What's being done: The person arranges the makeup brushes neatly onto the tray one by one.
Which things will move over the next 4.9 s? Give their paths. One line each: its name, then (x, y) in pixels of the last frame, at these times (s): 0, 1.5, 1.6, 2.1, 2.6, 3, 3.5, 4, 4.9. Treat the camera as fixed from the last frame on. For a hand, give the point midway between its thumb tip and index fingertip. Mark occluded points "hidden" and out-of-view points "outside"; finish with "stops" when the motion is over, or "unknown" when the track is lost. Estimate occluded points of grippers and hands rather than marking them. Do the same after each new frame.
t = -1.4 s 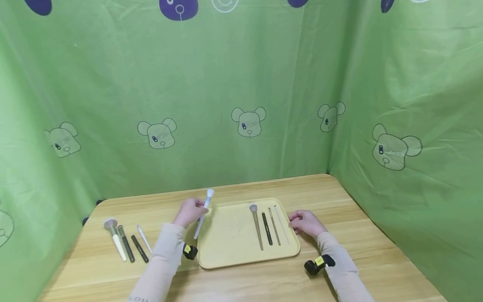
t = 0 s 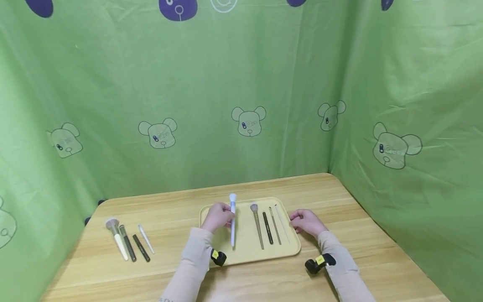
light blue makeup brush: (233, 221) (247, 226) stops
left hand: (246, 213) (259, 219) stops

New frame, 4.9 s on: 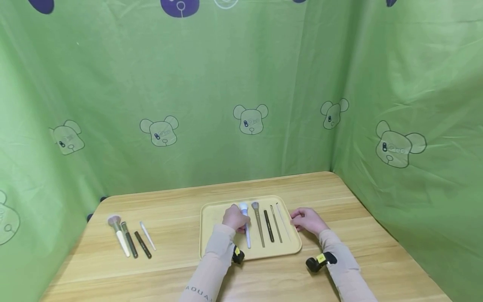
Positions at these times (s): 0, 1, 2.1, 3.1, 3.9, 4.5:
left hand: (257, 218) (254, 209) (209, 205) (162, 217) (160, 231) (162, 232)

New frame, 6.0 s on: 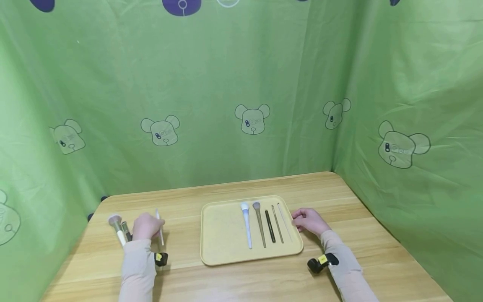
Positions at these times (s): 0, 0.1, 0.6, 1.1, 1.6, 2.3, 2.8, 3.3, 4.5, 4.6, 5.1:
thin white makeup brush: (160, 227) (161, 225) (173, 214) (194, 210) (217, 213) (234, 221) (237, 227) stops
left hand: (174, 225) (176, 222) (187, 210) (207, 204) (229, 206) (244, 213) (248, 221) stops

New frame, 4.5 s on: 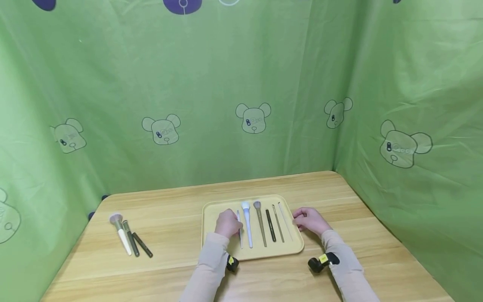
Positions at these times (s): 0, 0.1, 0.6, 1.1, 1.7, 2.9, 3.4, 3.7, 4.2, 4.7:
left hand: (250, 225) (250, 226) (250, 223) (248, 217) (241, 206) (195, 208) (177, 215) (163, 222) (154, 236) (155, 238)

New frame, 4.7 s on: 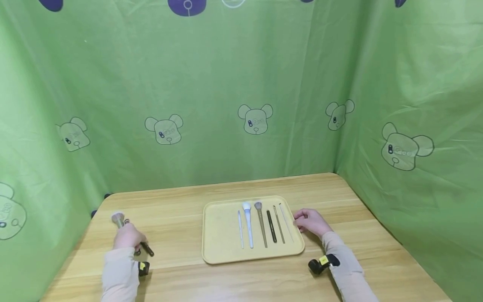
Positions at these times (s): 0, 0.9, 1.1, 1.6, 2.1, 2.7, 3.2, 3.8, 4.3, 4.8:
black makeup pencil: (144, 243) (149, 241) (150, 240) (151, 241) (153, 238) (160, 229) (170, 223) (186, 219) (203, 218) (216, 219)
left hand: (156, 238) (163, 239) (164, 238) (165, 238) (167, 233) (174, 225) (183, 216) (199, 212) (215, 212) (229, 213)

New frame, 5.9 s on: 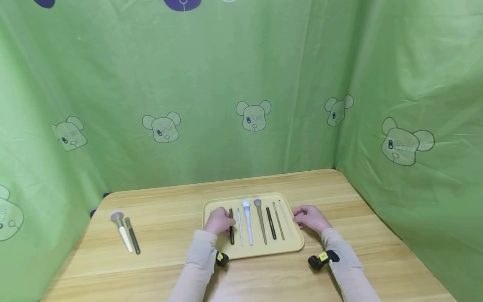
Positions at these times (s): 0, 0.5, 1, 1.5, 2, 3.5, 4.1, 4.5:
left hand: (244, 221) (244, 223) (245, 224) (246, 225) (244, 224) (224, 207) (199, 210) (182, 215)

